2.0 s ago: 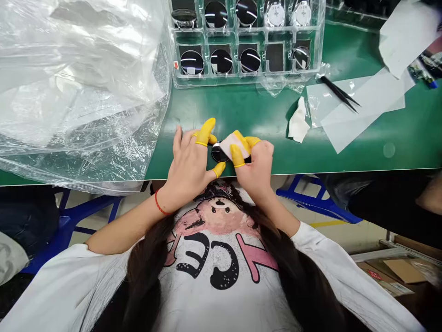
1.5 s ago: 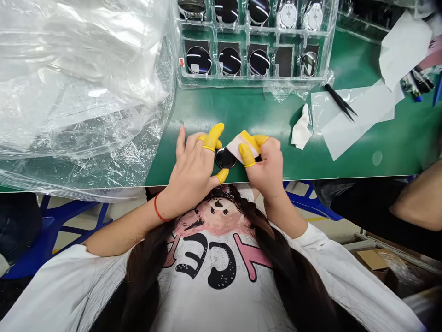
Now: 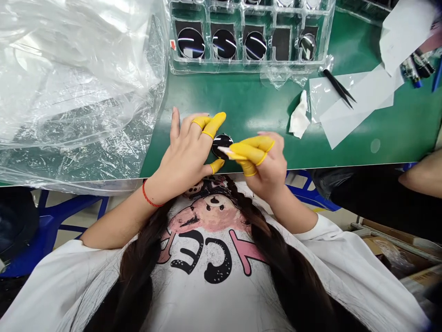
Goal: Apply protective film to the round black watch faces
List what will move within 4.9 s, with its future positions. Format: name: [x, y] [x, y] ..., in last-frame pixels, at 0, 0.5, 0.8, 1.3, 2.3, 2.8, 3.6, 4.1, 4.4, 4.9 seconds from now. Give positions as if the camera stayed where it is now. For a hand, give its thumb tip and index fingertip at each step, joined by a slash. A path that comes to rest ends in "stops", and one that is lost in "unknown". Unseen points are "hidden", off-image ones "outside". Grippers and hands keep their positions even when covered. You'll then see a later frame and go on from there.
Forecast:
white and yellow squeegee card: [231, 153] [228, 163] [233, 155] [253, 143] [240, 141] [246, 145] [251, 141] [248, 139] [248, 135] [240, 130]
left hand: [219, 159]/[224, 120] [221, 159]/[226, 123] [219, 158]/[226, 116] [216, 156]/[224, 122] [222, 156]/[220, 132] [224, 154]/[221, 129] [221, 153]/[223, 125] [227, 160]/[224, 117] [225, 156]/[227, 116] [229, 157]/[231, 114]
right hand: [236, 157]/[223, 152] [237, 164]/[226, 160] [240, 152]/[234, 150] [254, 142]/[252, 148] [244, 142]/[244, 146] [247, 144]/[245, 144] [250, 138]/[246, 139] [248, 138]/[248, 147] [246, 130]/[256, 143] [237, 128]/[240, 136]

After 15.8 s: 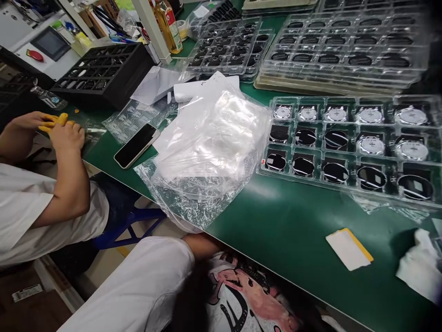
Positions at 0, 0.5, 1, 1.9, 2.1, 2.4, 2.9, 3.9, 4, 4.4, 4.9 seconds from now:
round black watch face: [371, 146] [371, 146] [371, 146] [317, 239] [273, 242] [272, 229] [276, 228] [276, 232] [276, 233] [277, 232] [280, 234]
crumpled white wiping cloth: [423, 268] [423, 268] [423, 268] [423, 268] [423, 268] [423, 268] [423, 268] [280, 231] [278, 225] [315, 231] [321, 231]

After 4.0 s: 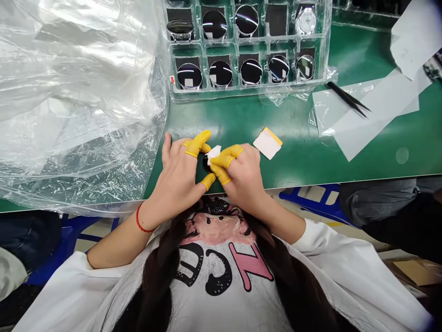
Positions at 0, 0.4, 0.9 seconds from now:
crumpled white wiping cloth: [214, 154] [243, 143] [248, 142]
right hand: [216, 164]/[213, 165] [243, 140]/[242, 140] [240, 144]/[240, 141]

